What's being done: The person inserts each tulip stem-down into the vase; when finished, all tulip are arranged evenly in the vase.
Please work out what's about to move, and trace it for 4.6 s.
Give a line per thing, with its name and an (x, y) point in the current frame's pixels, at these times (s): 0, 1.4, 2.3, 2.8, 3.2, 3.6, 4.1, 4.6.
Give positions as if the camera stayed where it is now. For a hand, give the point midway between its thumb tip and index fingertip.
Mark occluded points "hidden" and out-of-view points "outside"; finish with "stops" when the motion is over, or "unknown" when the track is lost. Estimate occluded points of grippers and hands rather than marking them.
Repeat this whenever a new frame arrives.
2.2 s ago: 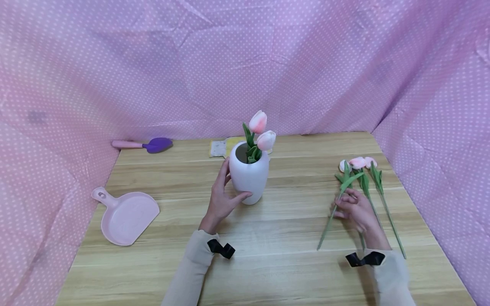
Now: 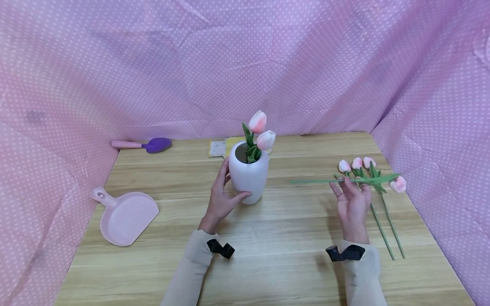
pink tulip with green stem: (357, 180) (352, 145) (341, 130) (323, 127) (314, 126) (308, 124) (301, 123) (300, 123)
right hand: (351, 175) (348, 141) (328, 129) (308, 128) (297, 130) (288, 132) (276, 135) (288, 129)

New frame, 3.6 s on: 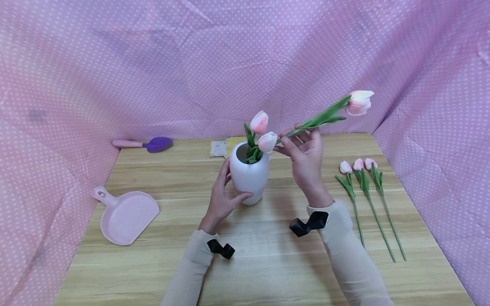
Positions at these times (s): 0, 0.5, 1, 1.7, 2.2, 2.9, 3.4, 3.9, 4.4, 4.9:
pink tulip with green stem: (310, 125) (302, 123) (302, 123) (286, 125) (276, 124) (268, 128) stops
right hand: (289, 132) (278, 136) (290, 129) (275, 140) (274, 143) (272, 146) (293, 153) (335, 156) (361, 165) (368, 181)

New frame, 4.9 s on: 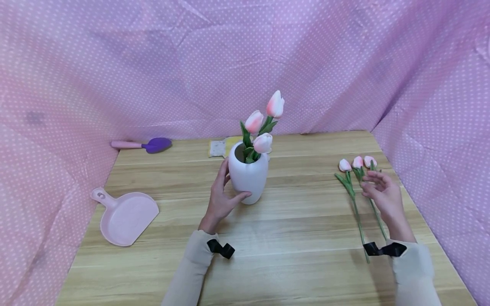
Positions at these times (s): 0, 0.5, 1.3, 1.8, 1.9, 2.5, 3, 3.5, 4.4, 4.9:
pink tulip with green stem: (351, 193) (351, 193) (351, 193) (352, 194) (352, 194) (351, 193) (352, 192) (354, 190) (360, 188) (363, 187)
right hand: (367, 179) (359, 187) (355, 199) (355, 203) (355, 203) (352, 204) (347, 204) (348, 196) (349, 191) (353, 189)

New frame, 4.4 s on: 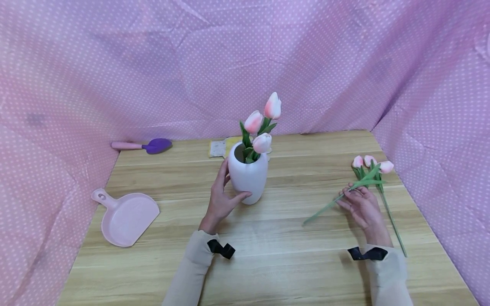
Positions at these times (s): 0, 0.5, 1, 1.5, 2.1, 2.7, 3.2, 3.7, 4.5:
pink tulip with green stem: (355, 187) (358, 187) (360, 188) (364, 186) (366, 174) (363, 157) (354, 145) (346, 137) (332, 132)
right hand: (349, 191) (353, 189) (356, 189) (358, 184) (362, 171) (354, 155) (344, 143) (336, 136) (315, 132)

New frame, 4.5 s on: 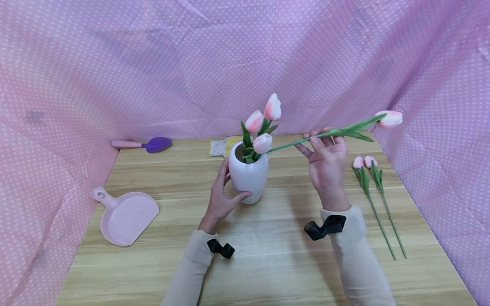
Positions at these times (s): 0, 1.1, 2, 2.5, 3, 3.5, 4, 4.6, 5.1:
pink tulip with green stem: (334, 133) (312, 131) (304, 131) (306, 130) (293, 129) (279, 132) (275, 134) stops
right hand: (317, 132) (288, 137) (275, 141) (289, 135) (281, 135) (281, 137) (282, 141) (318, 146) (354, 152)

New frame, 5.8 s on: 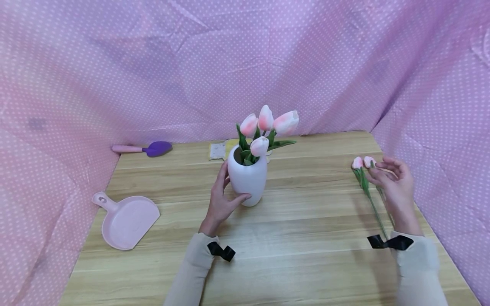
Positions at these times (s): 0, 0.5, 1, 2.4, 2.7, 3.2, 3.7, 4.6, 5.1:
pink tulip with green stem: (366, 190) (366, 190) (366, 190) (364, 193) (363, 194) (361, 194) (356, 193) (355, 192) (360, 192)
right hand: (378, 165) (379, 179) (375, 188) (368, 202) (366, 203) (359, 203) (353, 201) (347, 198) (351, 194)

